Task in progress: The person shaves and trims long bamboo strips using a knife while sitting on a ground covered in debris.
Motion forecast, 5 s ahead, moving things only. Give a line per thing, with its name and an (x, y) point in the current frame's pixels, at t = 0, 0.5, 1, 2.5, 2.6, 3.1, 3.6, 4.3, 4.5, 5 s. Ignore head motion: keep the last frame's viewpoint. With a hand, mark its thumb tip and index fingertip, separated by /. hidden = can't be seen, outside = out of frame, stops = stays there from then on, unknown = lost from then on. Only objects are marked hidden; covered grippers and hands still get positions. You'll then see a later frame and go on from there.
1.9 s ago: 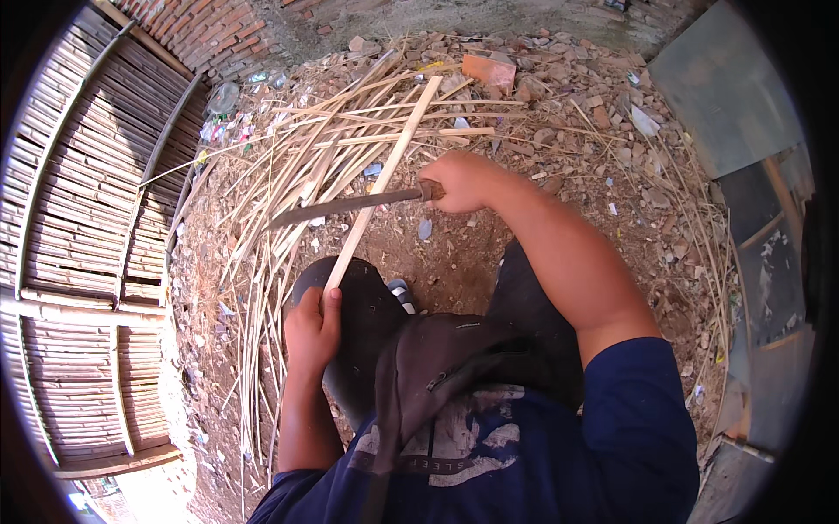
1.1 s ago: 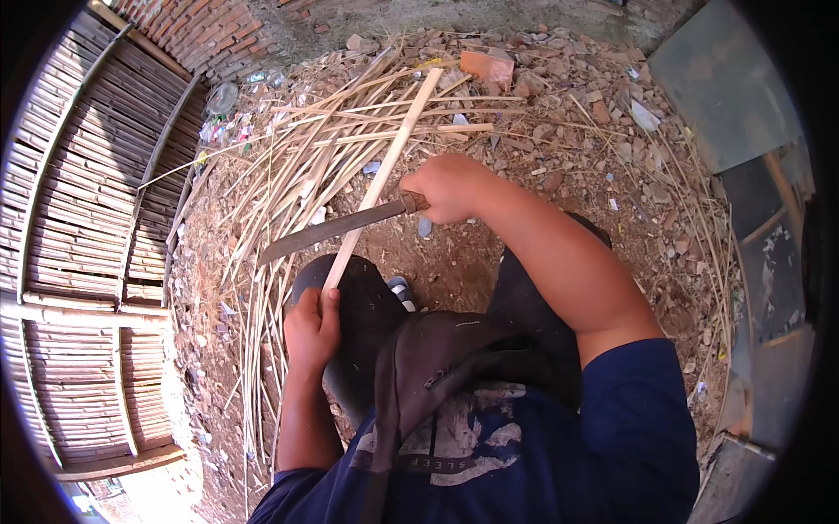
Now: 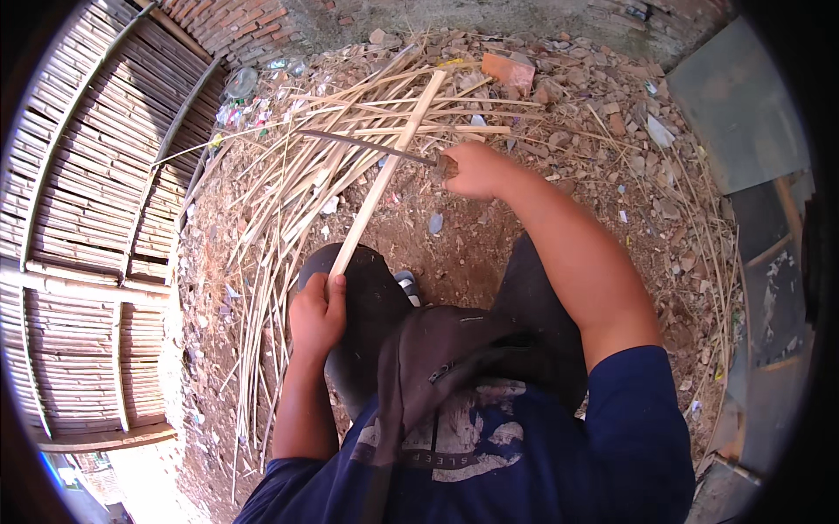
long flat bamboo strip: (385, 173) (407, 189) (391, 173) (432, 56) (447, 85) (399, 166) (411, 179) (387, 167) (396, 173) (377, 157)
long knife with wooden handle: (378, 147) (397, 141) (372, 173) (483, 34) (434, 71) (347, 235) (352, 222) (383, 141) (351, 210) (380, 146)
left hand: (340, 277)/(332, 291) (348, 279)/(337, 292) (340, 276)/(333, 291) (365, 168)/(358, 180) (362, 187)/(354, 200) (348, 276)/(335, 292) (376, 282)/(347, 288) (371, 283)/(343, 286) stops
right hand: (453, 186)/(451, 175) (467, 179)/(466, 160) (448, 195)/(454, 176) (498, 113)/(509, 102) (486, 134)/(494, 121) (438, 217)/(430, 203) (437, 210)/(433, 197) (445, 188)/(444, 177) (434, 211)/(435, 201) (445, 192)/(448, 182)

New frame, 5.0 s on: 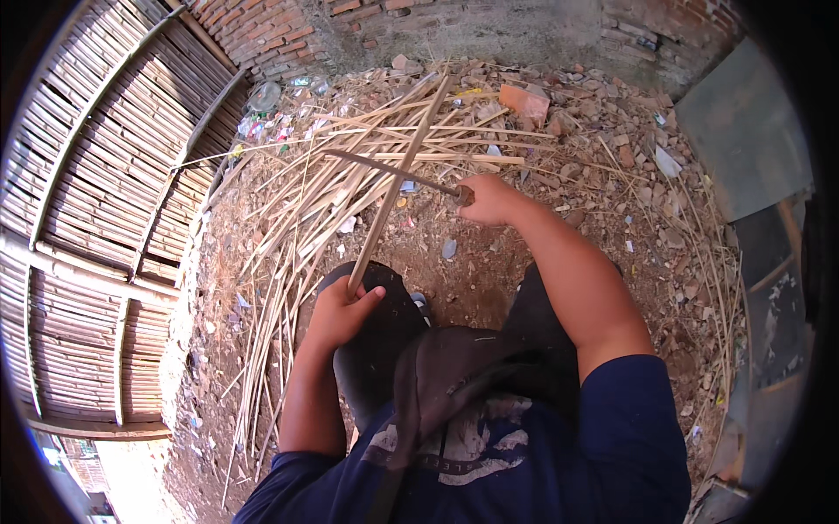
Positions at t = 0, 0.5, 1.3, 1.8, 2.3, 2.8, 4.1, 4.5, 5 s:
long flat bamboo strip: (397, 182) (411, 195) (415, 196) (422, 197) (419, 197) (419, 203) (429, 201) (406, 178) (403, 177)
long knife with wooden handle: (400, 172) (415, 149) (393, 195) (385, 191) (447, 143) (460, 148) (392, 222) (400, 195) (403, 160)
right hand: (459, 219)/(462, 209) (467, 205)/(466, 199) (463, 225)/(463, 216) (459, 224)/(456, 216) (474, 206)/(478, 200) (485, 194)/(486, 185) (477, 213)/(473, 201) (482, 206)/(480, 193) (474, 201)/(475, 188)

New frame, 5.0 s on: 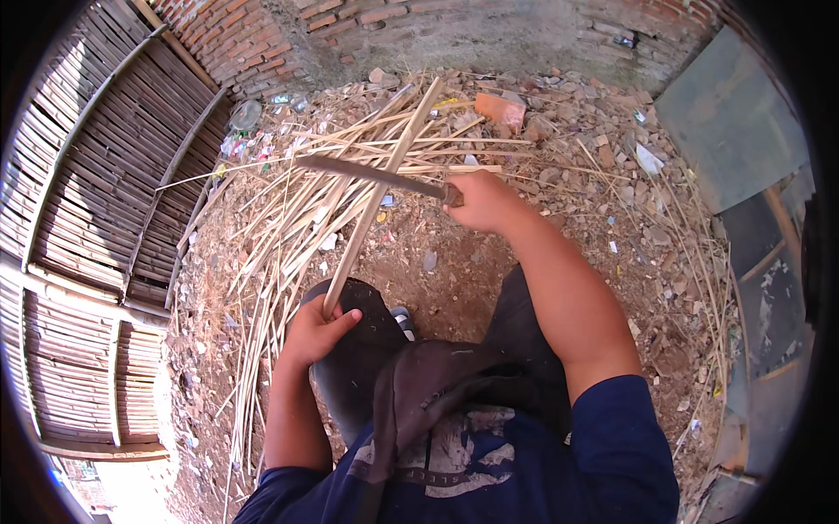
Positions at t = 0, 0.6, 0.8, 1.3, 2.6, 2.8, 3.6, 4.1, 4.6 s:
long flat bamboo strip: (380, 193) (385, 198) (392, 203) (396, 209) (377, 199) (389, 207) (402, 211) (395, 203) (382, 200)
long knife with wooden handle: (380, 176) (355, 252) (394, 157) (423, 150) (352, 232) (375, 192) (351, 256) (356, 245) (384, 181)
right hand: (452, 214)/(453, 200) (437, 238)/(435, 226) (456, 208)/(454, 199) (461, 205)/(467, 197) (434, 240)/(434, 232) (444, 226)/(444, 219) (437, 243)/(434, 238) (442, 236)/(440, 228) (456, 223)/(453, 212)

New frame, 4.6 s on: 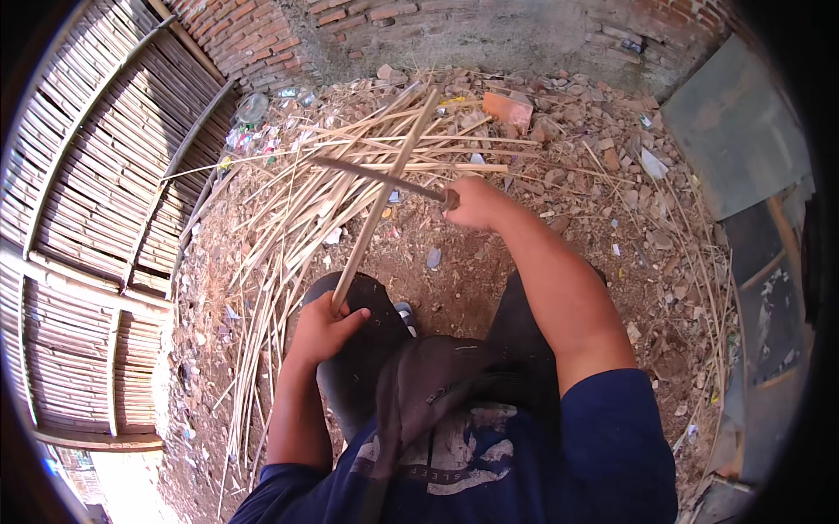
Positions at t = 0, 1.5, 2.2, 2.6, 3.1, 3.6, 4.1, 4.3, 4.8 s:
long flat bamboo strip: (384, 196) (379, 173) (379, 167) (407, 206) (386, 248) (370, 261) stops
long knife with wooden handle: (387, 178) (506, 78) (385, 209) (380, 261) (367, 276) (375, 239) (356, 275) (359, 242) (358, 253)
left hand: (366, 315)/(341, 318) (327, 297)/(337, 315) (360, 287)/(349, 291) (380, 315)/(351, 325) (360, 339)/(342, 353) (346, 351)/(328, 361) (351, 355)/(326, 362) stops
right hand: (457, 220)/(455, 209) (502, 152)/(514, 142) (474, 232)/(472, 209) (466, 263)/(462, 243) (442, 272)/(430, 254) (431, 265)/(431, 249) (422, 270)/(417, 257) (421, 260)/(419, 248) (422, 270)/(426, 257)

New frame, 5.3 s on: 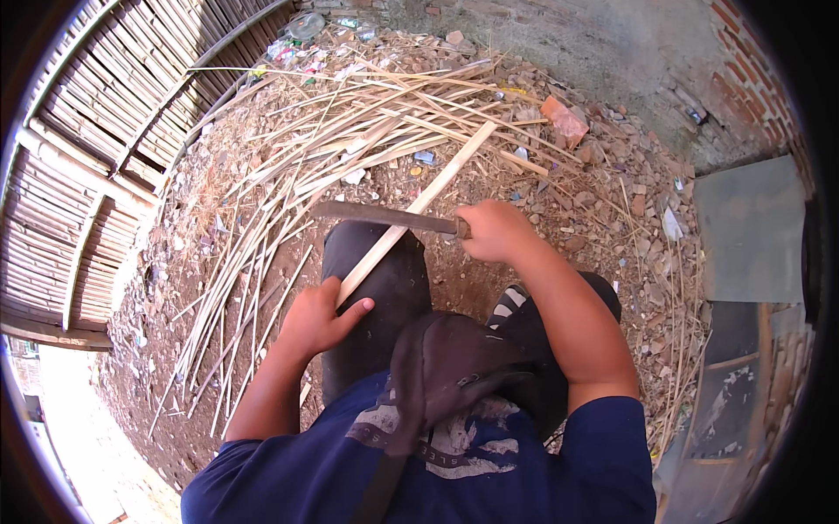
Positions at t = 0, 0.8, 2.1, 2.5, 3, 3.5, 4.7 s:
long knife with wooden handle: (391, 217) (413, 175) (418, 182) (422, 211) (401, 217) (406, 208) (458, 156)
right hand: (465, 243)/(468, 228) (464, 231)/(471, 218) (472, 237)/(474, 222) (470, 246)/(476, 238) (473, 243)/(476, 233) (473, 240)/(478, 229) (490, 224)/(498, 200)

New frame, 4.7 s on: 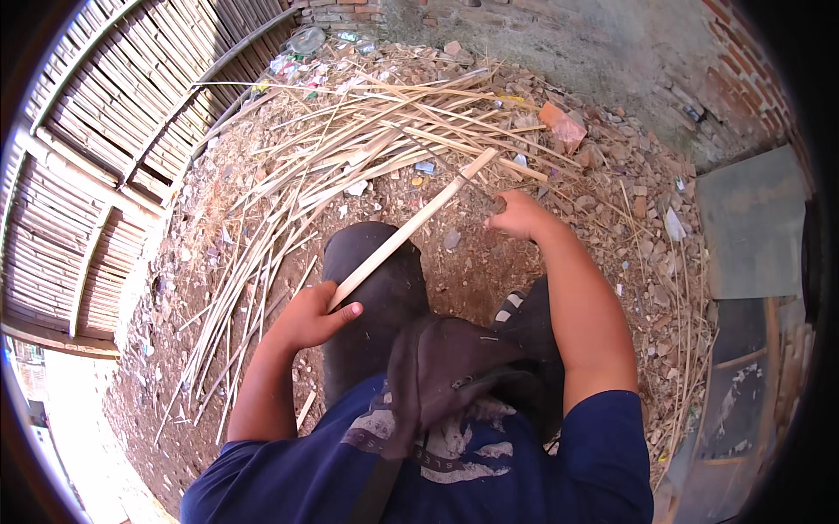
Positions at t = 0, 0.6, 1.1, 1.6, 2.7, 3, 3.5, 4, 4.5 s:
long knife with wooden handle: (450, 165) (424, 182) (418, 188) (426, 186) (393, 221) (430, 179) (438, 171) (424, 184) (410, 200)
right hand: (483, 229)/(491, 206) (467, 239)/(472, 225) (468, 240)/(472, 222) (474, 235)/(482, 221) (460, 253)/(462, 232) (471, 237)/(475, 222) (476, 232)/(484, 218) (472, 237)/(477, 221) (468, 243)/(471, 230)

